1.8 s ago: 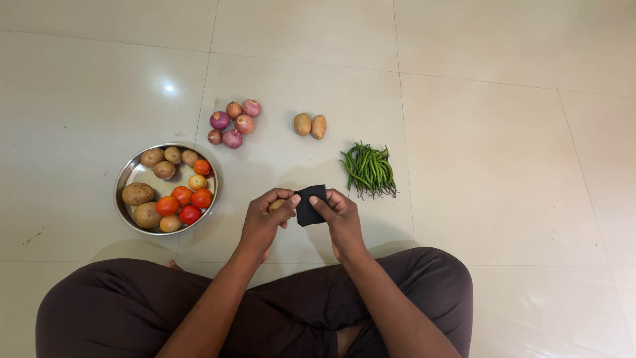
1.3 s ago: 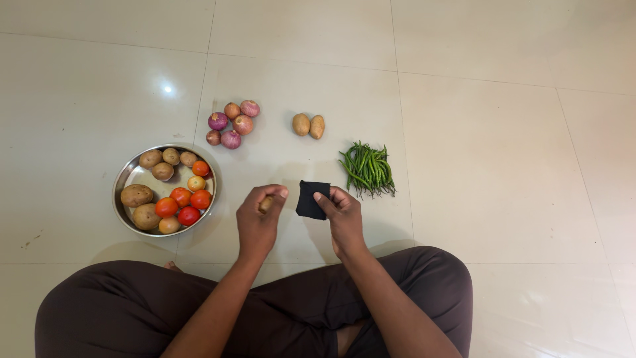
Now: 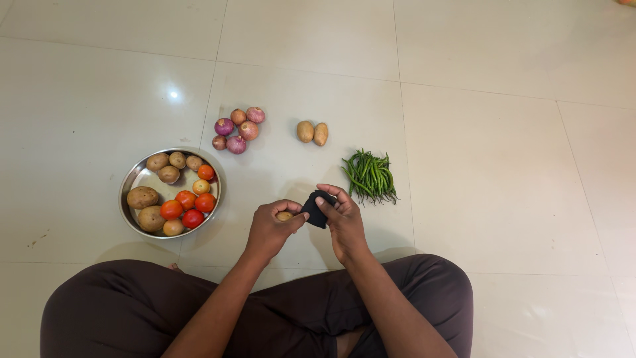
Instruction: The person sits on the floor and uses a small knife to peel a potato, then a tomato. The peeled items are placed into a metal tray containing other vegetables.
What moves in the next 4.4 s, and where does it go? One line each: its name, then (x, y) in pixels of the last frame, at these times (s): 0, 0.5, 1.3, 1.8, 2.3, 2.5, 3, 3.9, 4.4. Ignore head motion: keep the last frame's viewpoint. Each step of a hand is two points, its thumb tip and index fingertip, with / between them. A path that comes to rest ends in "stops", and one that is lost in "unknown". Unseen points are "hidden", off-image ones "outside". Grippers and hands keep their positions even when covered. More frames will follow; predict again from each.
small light-brown potato: (284, 216) (283, 214) (297, 201) (299, 198) (301, 202) (302, 203) (304, 200) (306, 204) (301, 202)
small black cloth: (317, 209) (311, 206) (318, 209) (313, 206) (319, 210) (313, 211) (307, 209) (325, 201) (325, 198)
left hand: (307, 217)/(304, 216) (308, 215)/(302, 212) (291, 202)/(302, 188) (300, 206)/(302, 186) (303, 211)/(303, 190) (304, 215)/(304, 190) (304, 216)/(303, 191) (306, 221)/(306, 191) (303, 216)/(297, 185)
right hand: (319, 200)/(318, 187) (321, 202)/(317, 188) (314, 210)/(311, 193) (317, 214)/(306, 201) (321, 213)/(311, 197) (318, 213)/(304, 201) (313, 221)/(299, 207) (327, 206)/(314, 188) (329, 201)/(320, 187)

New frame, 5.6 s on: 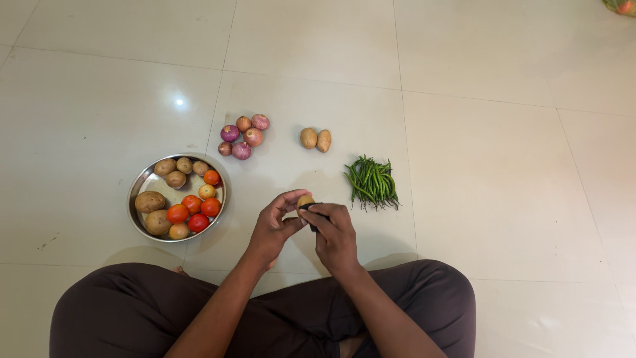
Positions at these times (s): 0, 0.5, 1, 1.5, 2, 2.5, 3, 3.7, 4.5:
small light-brown potato: (305, 203) (309, 206) (308, 211) (304, 216) (306, 218) (301, 208) (305, 207) (306, 205) (289, 218)
small black cloth: (312, 214) (308, 211) (312, 211) (317, 218) (322, 211) (329, 207) (326, 212) (314, 219) (319, 218)
left hand: (305, 222)/(307, 194) (308, 228)/(312, 198) (308, 229)/(311, 200) (312, 229)/(310, 198) (311, 237)/(307, 191) (307, 225)/(305, 193) (310, 225)/(305, 190) (299, 208)/(303, 196) (309, 216)/(306, 218)
right hand: (320, 222)/(304, 211) (319, 224)/(304, 215) (321, 220)/(308, 213) (325, 224)/(308, 208) (330, 217)/(313, 203) (334, 211)/(325, 197) (326, 215)/(319, 202) (318, 223)/(308, 209) (323, 207)/(328, 210)

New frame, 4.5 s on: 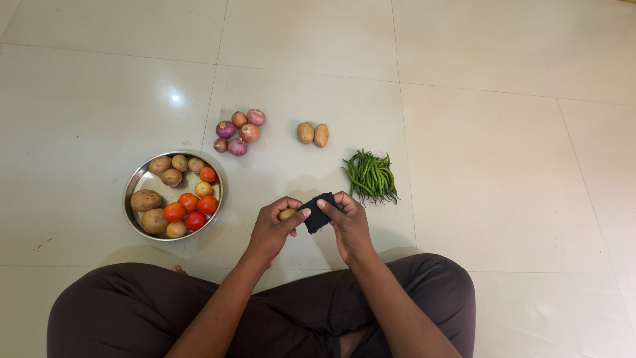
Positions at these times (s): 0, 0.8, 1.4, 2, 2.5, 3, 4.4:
small light-brown potato: (287, 214) (303, 204) (306, 203) (305, 204) (309, 209) (311, 210) (312, 212)
small black cloth: (318, 213) (313, 218) (313, 206) (320, 205) (317, 205) (318, 205) (325, 202)
left hand: (308, 211)/(305, 213) (303, 214)/(306, 194) (309, 221)/(310, 193) (307, 213)/(309, 196) (311, 219)/(309, 198) (313, 220)/(310, 199) (315, 225)/(313, 201)
right hand: (322, 201)/(326, 205) (315, 219)/(306, 206) (319, 217)/(308, 206) (319, 213)/(307, 204) (326, 212)/(312, 203) stops

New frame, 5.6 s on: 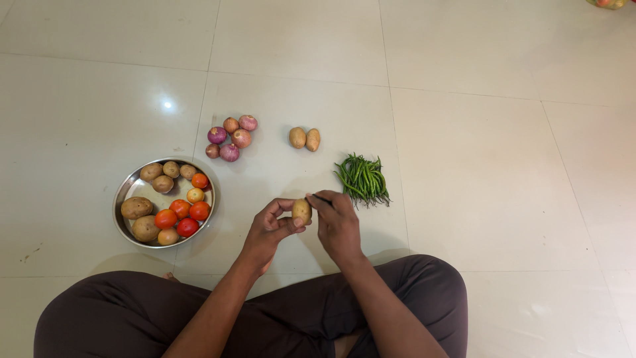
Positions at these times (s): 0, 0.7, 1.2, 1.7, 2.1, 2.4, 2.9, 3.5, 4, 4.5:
small black cloth: (321, 202) (314, 209) (311, 210) (312, 207) (313, 209) (314, 204) (312, 208) (308, 214) (311, 209) (308, 208)
left hand: (301, 219)/(302, 205) (303, 227)/(303, 200) (303, 221)/(301, 198) (302, 221)/(300, 196) (300, 218)/(300, 196) (303, 225)/(302, 201) (302, 226)/(301, 200) (302, 225)/(298, 199) (303, 225)/(296, 199) (303, 222)/(287, 202)
right hand: (319, 208)/(309, 194) (314, 217)/(302, 205) (321, 217)/(310, 202) (318, 213)/(306, 201) (319, 215)/(307, 199) (314, 210)/(304, 199) (314, 216)/(300, 207) (310, 222)/(296, 211) (320, 214)/(309, 202) (313, 219)/(302, 203)

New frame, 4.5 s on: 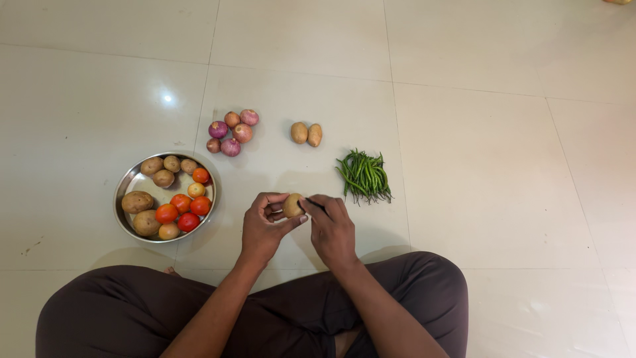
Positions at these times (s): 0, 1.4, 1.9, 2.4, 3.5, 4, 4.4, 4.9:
small light-brown potato: (293, 206) (310, 208) (299, 206) (304, 204) (305, 202) (302, 199) (307, 202) (303, 195)
left hand: (304, 219)/(288, 198) (303, 227)/(302, 191) (304, 224)/(301, 193) (303, 221)/(301, 192) (296, 212)/(301, 192) (304, 218)/(305, 192) (300, 212)/(304, 192) (294, 211)/(293, 186)
right hand: (314, 215)/(304, 200) (323, 202)/(312, 192) (316, 212)/(303, 200) (315, 207)/(306, 194) (307, 214)/(299, 205) (311, 215)/(301, 205) (314, 214)/(302, 203) (307, 222)/(296, 204)

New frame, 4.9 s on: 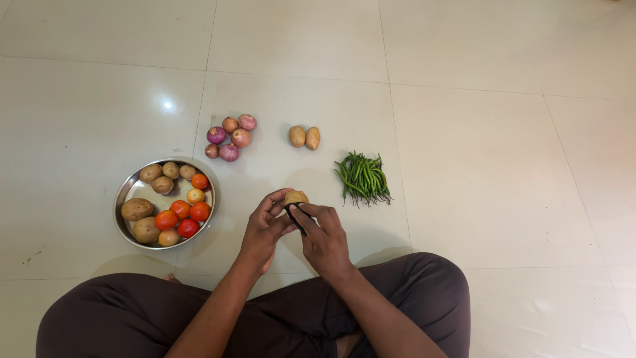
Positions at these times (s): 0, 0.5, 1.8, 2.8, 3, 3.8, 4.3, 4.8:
small light-brown potato: (295, 201) (298, 207) (261, 170) (267, 242) stops
small black cloth: (296, 215) (305, 216) (275, 242) (325, 240) (324, 241) (303, 233) (310, 220) (305, 214)
orange-red tomato: (166, 220) (166, 220) (166, 220) (166, 220) (166, 220) (166, 220) (150, 214) (268, 250)
large brown potato: (137, 209) (137, 209) (137, 209) (137, 209) (137, 209) (133, 214) (129, 211) (124, 209)
left hand: (292, 215)/(291, 191) (299, 220)/(299, 195) (276, 156)/(257, 148) (174, 176)/(159, 167) (173, 194)/(154, 183) (147, 200)/(129, 184) (172, 210)/(165, 189) (276, 228)/(279, 211)
right hand: (305, 226)/(293, 208) (307, 227)/(293, 215) (291, 239)/(275, 242) (330, 243)/(318, 235) (330, 244)/(317, 236) (309, 233)/(297, 226) (309, 217)/(305, 208) (305, 211)/(302, 201)

